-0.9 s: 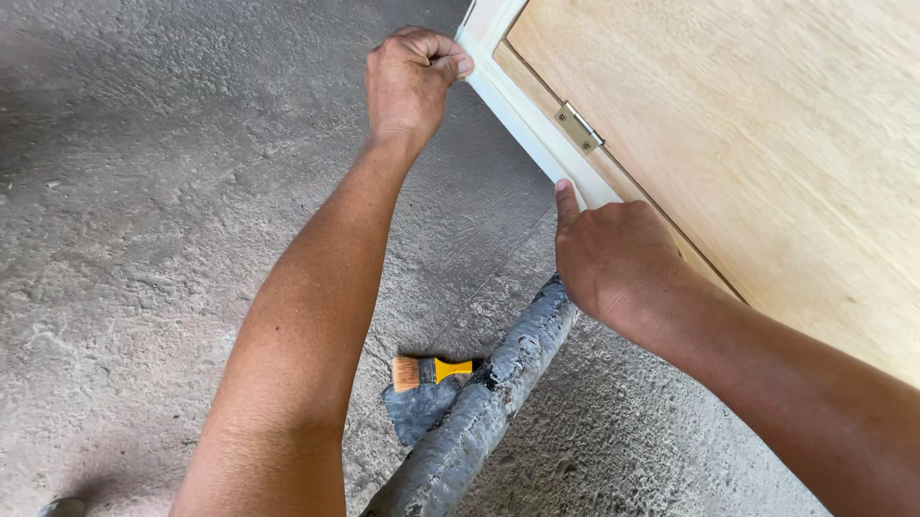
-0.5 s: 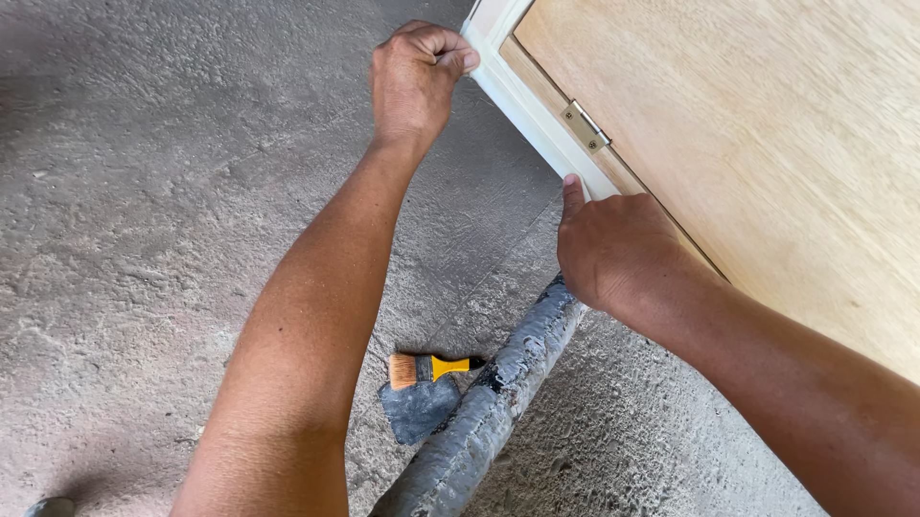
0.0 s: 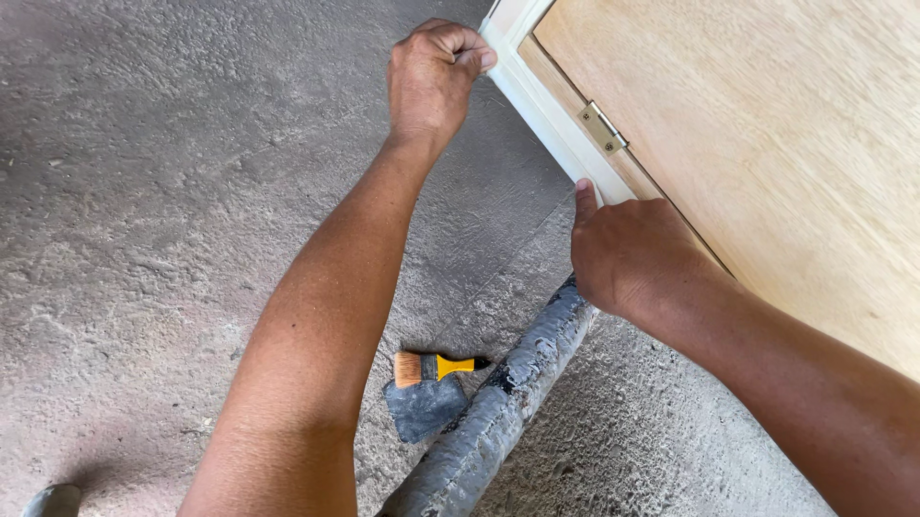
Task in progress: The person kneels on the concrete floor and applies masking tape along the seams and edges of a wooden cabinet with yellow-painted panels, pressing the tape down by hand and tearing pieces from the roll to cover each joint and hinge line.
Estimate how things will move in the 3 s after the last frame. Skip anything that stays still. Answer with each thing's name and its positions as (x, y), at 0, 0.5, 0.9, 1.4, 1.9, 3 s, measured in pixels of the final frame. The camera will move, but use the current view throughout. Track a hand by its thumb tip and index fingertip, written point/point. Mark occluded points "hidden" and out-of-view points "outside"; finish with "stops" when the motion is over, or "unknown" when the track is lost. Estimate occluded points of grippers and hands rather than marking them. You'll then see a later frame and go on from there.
left hand: (488, 55)/(488, 58) (490, 53)/(489, 57) (491, 57)/(469, 57) (487, 60)/(472, 69) (527, 196)/(562, 138) (472, 154)/(523, 72)

